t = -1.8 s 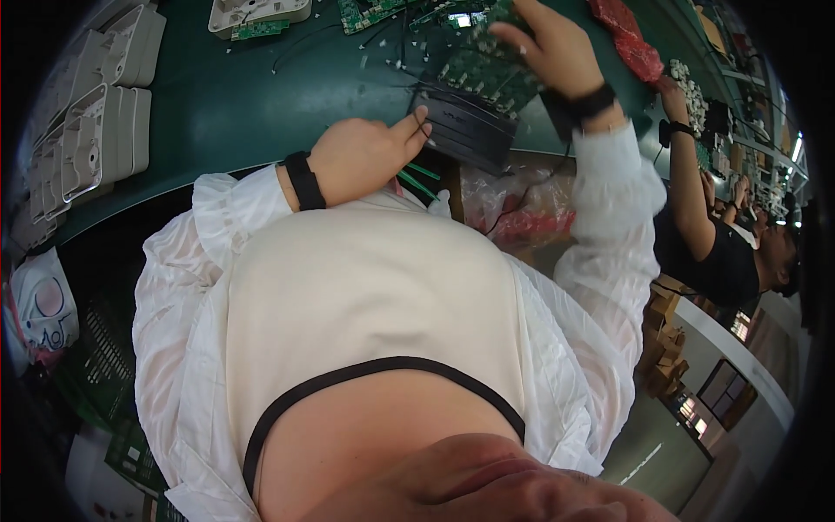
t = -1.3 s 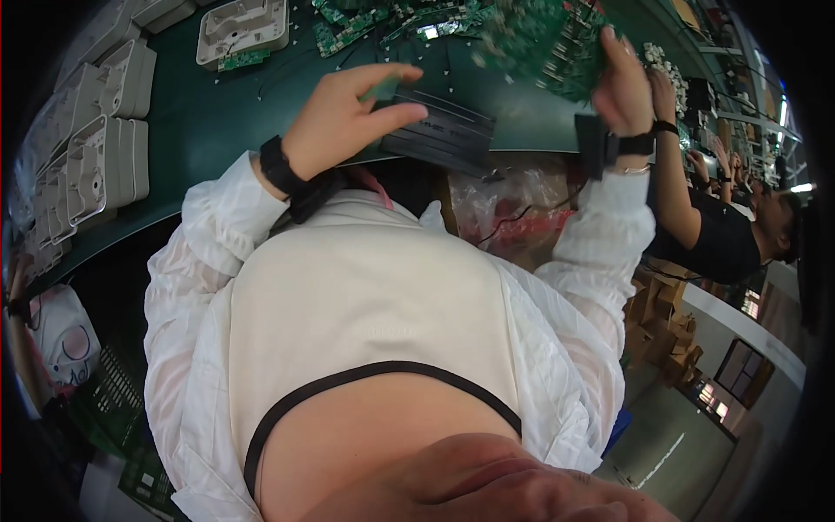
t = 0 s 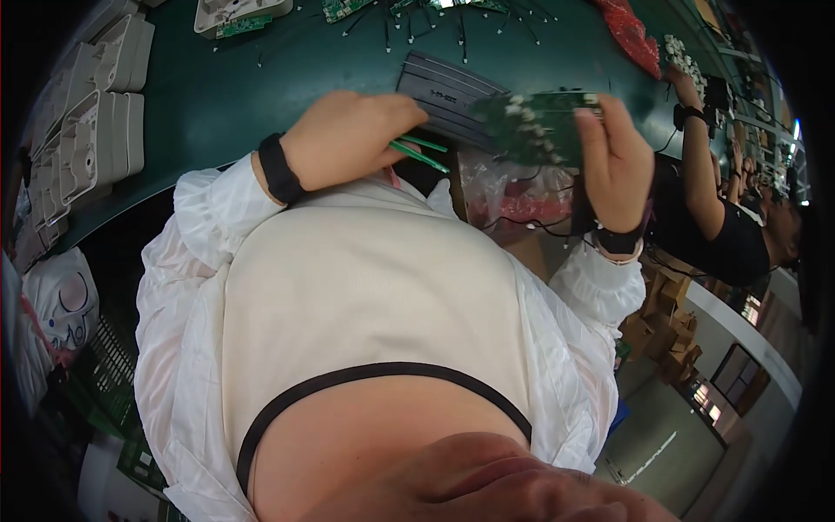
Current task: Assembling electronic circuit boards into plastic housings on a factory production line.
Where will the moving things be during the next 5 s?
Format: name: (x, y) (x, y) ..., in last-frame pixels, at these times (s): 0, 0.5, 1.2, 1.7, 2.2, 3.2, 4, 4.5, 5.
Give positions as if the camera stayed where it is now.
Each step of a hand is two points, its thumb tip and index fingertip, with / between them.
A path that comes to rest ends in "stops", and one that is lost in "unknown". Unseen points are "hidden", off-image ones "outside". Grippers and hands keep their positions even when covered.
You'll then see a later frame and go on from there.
green circuit board panel: (538, 127) (485, 101) (487, 72) (473, 81) (489, 114) (552, 68) outside outside outside
bunch of thin green strips: (417, 151) (411, 147) (411, 154) (414, 155) (414, 160) (415, 131) outside outside outside
left hand: (403, 152)/(417, 128) (391, 126)/(406, 108) (386, 124)/(404, 104) (388, 125)/(406, 105) (385, 127)/(400, 110) (404, 120)/(409, 103) outside outside outside
right hand: (565, 111)/(570, 92) (513, 105)/(527, 89) (501, 43)/(525, 42) (494, 67)/(519, 56) (500, 122)/(526, 108) (594, 29)/(593, 32) outside outside outside

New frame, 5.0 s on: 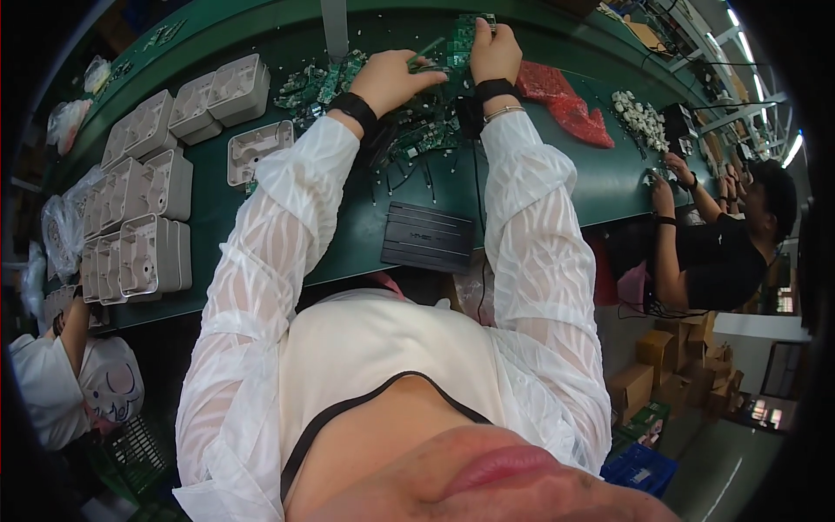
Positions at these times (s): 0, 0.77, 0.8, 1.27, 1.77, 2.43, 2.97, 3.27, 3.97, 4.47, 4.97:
black slotted block: (428, 238) (428, 238) (428, 238) (436, 236) (427, 208) (435, 204) (445, 191) (449, 195) (443, 204) (444, 208) (467, 196)
bunch of thin green strips: (425, 54) (434, 211) (434, 220) (422, 239) (415, 188) (410, 180) (411, 185) (427, 206) (428, 241) (417, 244) (421, 216)
left hand: (437, 73)/(412, 65) (429, 201)/(431, 157) (427, 227)/(437, 178) (411, 265)/(444, 199) (421, 231)/(410, 168) (421, 203)/(415, 191) (407, 174)/(410, 162) (413, 202)/(425, 187) (407, 235)/(418, 221) (396, 245)/(403, 236) (402, 226)/(400, 217)
right hand: (475, 19)/(487, 30) (514, 86)/(514, 81) (526, 99)/(529, 94) (467, 254)/(454, 256) (441, 196)/(451, 186) (460, 200)/(467, 189) (493, 194)/(489, 188) (487, 201)/(489, 189) (469, 209)/(484, 197) (481, 215)/(490, 200) (527, 207)/(521, 195)

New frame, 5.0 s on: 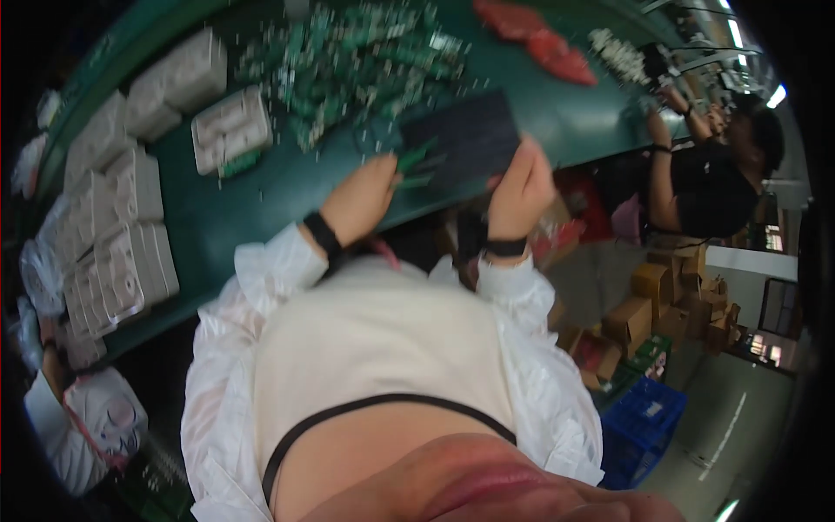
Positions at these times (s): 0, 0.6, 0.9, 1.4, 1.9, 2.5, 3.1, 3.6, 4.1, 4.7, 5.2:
black slotted block: (462, 140) outside hidden hidden hidden hidden hidden hidden hidden hidden hidden
bunch of thin green strips: (412, 167) (292, 166) (253, 192) (255, 202) (223, 197) (212, 169) (436, 149) (539, 371) hidden hidden hidden
left hand: (394, 181)/(390, 171) (298, 179)/(305, 185) (263, 204)/(274, 205) (264, 206)/(275, 208) (242, 192)/(258, 190) (173, 137)/(219, 99) (488, 180)/(503, 177) (430, 276)/(457, 255) (280, 282)/(273, 246) (154, 303)/(130, 306) (161, 300)/(150, 300)
right hand: (527, 145)/(517, 134) outside unknown

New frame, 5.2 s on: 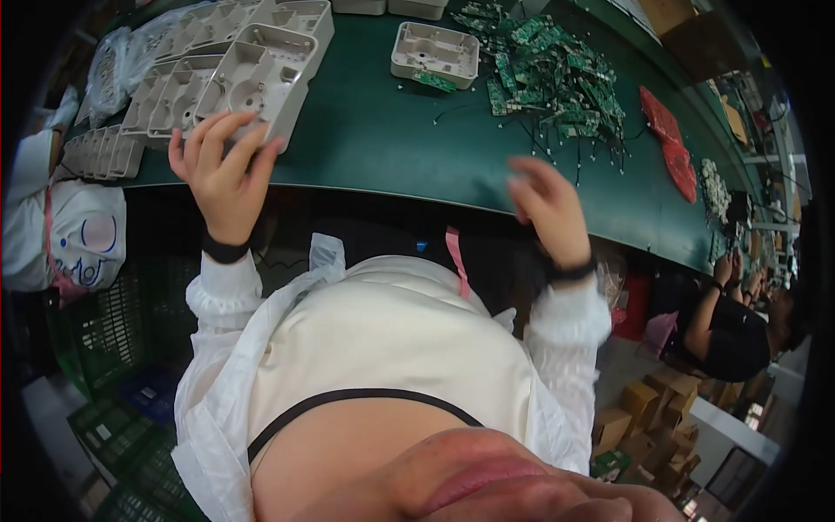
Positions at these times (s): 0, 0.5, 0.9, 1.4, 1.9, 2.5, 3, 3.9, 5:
beige plastic housing: (258, 81) (395, 150) (409, 153) (418, 155) (427, 160) (425, 155) (420, 152) (420, 151) (675, 223)
small green circuit board with wire: hidden hidden (546, 136) (484, 122) (466, 133) (440, 115) (432, 142) (418, 193) (673, 249)
left hand: (274, 141)/(265, 131) (373, 211)/(375, 197) (385, 206)/(391, 162) (399, 208)/(378, 118) (412, 208)/(399, 124) (403, 205)/(389, 118) (397, 202)/(389, 113) (394, 201)/(380, 118) (383, 73)/(405, 17)
right hand: (512, 186)/(511, 169) (535, 121)/(526, 113) (518, 160)/(518, 150) (445, 169)/(449, 158) (439, 171)/(444, 165) (475, 146)/(466, 122) (469, 160)/(450, 144) (426, 195)/(425, 178) (673, 244)/(674, 240)

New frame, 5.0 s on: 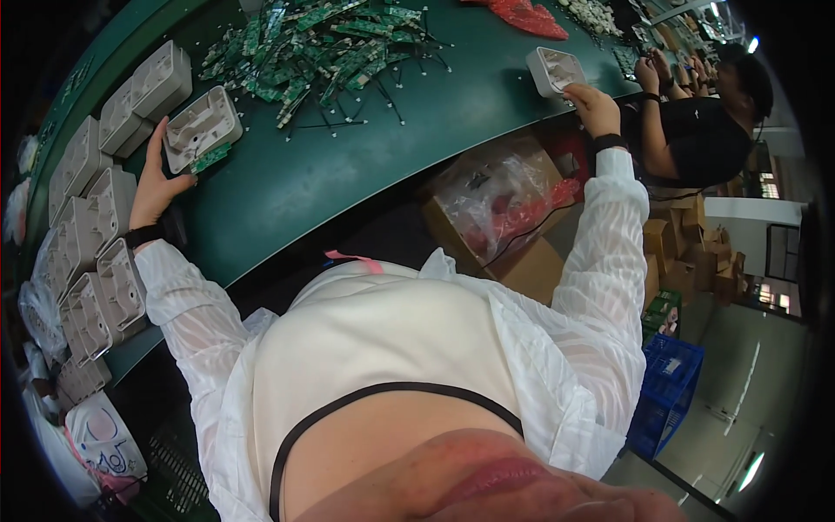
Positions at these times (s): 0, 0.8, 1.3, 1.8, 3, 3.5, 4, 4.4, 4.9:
beige housing with attached circuit board: (202, 129) (320, 134) (426, 126) (517, 87) (535, 74) stops
beige plastic housing: (121, 284) (121, 284) (121, 284) (121, 284) (121, 284) (126, 280) (184, 245) (254, 201) (261, 197)
small green circuit board with wire: hidden hidden hidden hidden hidden hidden hidden (410, 119) (343, 130)
left hand: (187, 176)/(167, 119) (304, 185)/(254, 105) (411, 163)/(387, 90) (261, 109)/(218, 105) (254, 193)/(250, 174) (156, 295)/(139, 297) (210, 288)/(200, 288) (273, 254)/(264, 245) (279, 245)/(211, 202)
right hand: (567, 94)/(566, 89) (464, 122)/(459, 97) (455, 157)/(445, 147) (543, 107)/(540, 99) (261, 156)/(247, 192) (355, 123)/(339, 125) (393, 126)/(386, 116) (365, 146)/(363, 133) (300, 187)/(294, 172)

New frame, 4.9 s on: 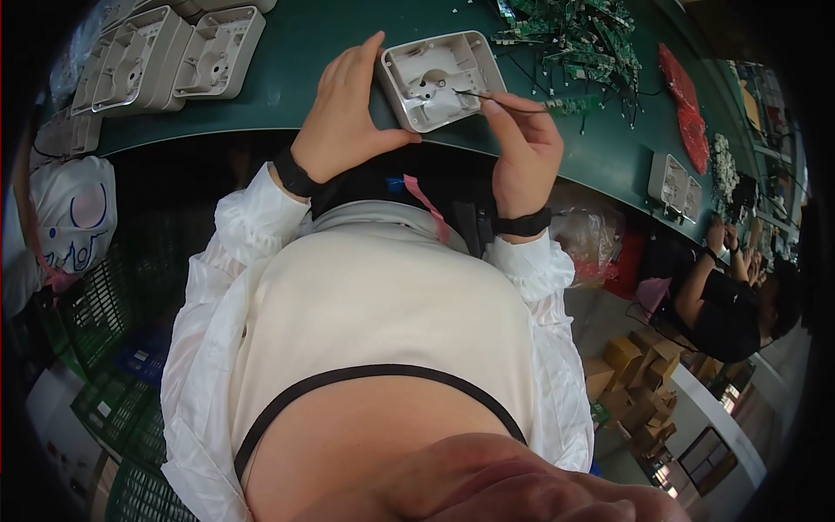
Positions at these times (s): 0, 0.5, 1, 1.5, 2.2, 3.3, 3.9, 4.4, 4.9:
beige plastic housing: (442, 81) (455, 96) (453, 94) (452, 90) (440, 84) (633, 164) (658, 172) (673, 180) (673, 180)
beige plastic housing: (132, 59) (132, 59) (132, 59) (132, 59) (132, 59) (137, 59) (258, 28) (444, 93) (442, 88)
small green circuit board with wire: (574, 106) (553, 103) (492, 57) (493, 99) (439, 136) (619, 199) (648, 200) (654, 202) (663, 206)
left hand: (410, 134)/(389, 41) (421, 145)/(423, 57) (418, 143)/(420, 56) (408, 138)/(413, 48) (405, 136)/(394, 42) (150, 96)/(129, 90) (232, 102)/(231, 90) (393, 140)/(406, 131) (398, 135)/(412, 84)
right hand: (492, 107)/(498, 91) (469, 107)/(476, 96) (498, 109)/(501, 85) (511, 107)/(499, 85) (449, 147)/(452, 125) (619, 198)/(619, 186) (649, 201)/(653, 191) (659, 96)/(649, 84) (628, 179)/(627, 172)

